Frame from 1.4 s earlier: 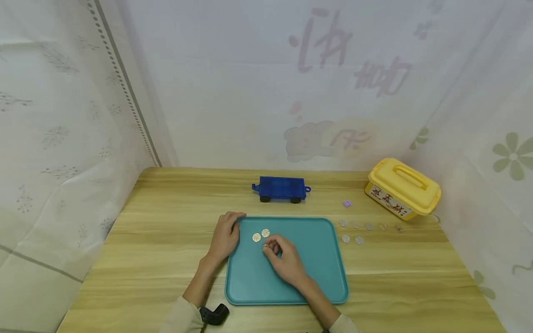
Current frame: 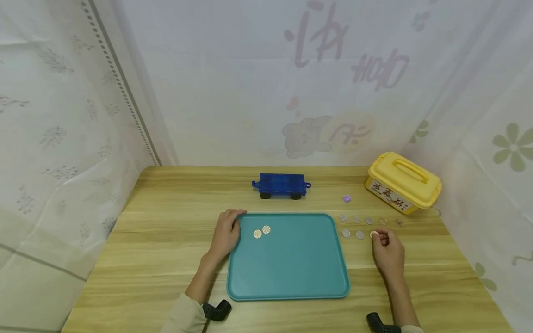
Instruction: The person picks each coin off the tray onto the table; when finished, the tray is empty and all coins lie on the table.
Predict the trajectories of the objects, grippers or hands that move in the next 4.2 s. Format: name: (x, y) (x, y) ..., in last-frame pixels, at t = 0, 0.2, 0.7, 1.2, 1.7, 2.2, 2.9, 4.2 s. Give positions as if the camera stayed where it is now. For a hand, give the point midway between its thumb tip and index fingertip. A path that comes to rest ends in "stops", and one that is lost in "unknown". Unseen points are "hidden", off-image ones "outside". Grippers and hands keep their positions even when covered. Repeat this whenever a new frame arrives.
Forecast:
right hand: (371, 234) (371, 234) (370, 234) (370, 234) (369, 235) (371, 234) (308, 226) (260, 232)

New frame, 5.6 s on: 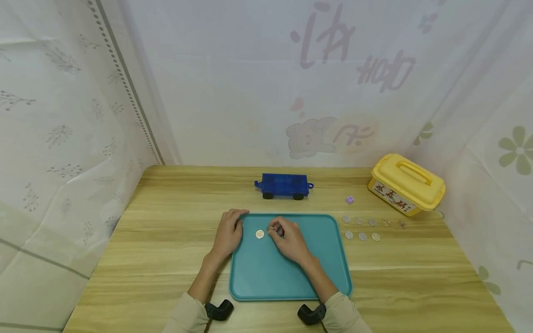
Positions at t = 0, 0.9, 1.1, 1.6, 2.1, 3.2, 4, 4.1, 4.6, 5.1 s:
small metal coin: (271, 229) (363, 226) (387, 233) (391, 237) stops
right hand: (263, 232) (359, 226) (382, 232) (388, 236) (389, 237) (355, 224) (271, 232) (264, 233) (252, 237) (254, 237)

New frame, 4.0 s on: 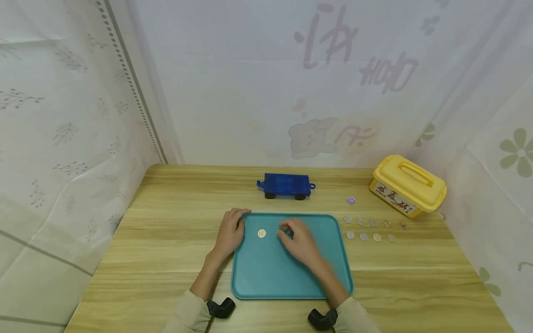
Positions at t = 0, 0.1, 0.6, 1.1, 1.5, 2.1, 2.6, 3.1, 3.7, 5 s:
small metal coin: (261, 233) (261, 233) (262, 234) (264, 234) (274, 232) (353, 227) (400, 238) (403, 239) stops
right hand: (273, 232) (266, 233) (254, 237) (256, 236) (268, 234) (349, 227) (399, 237) (404, 239) (409, 236) (330, 232)

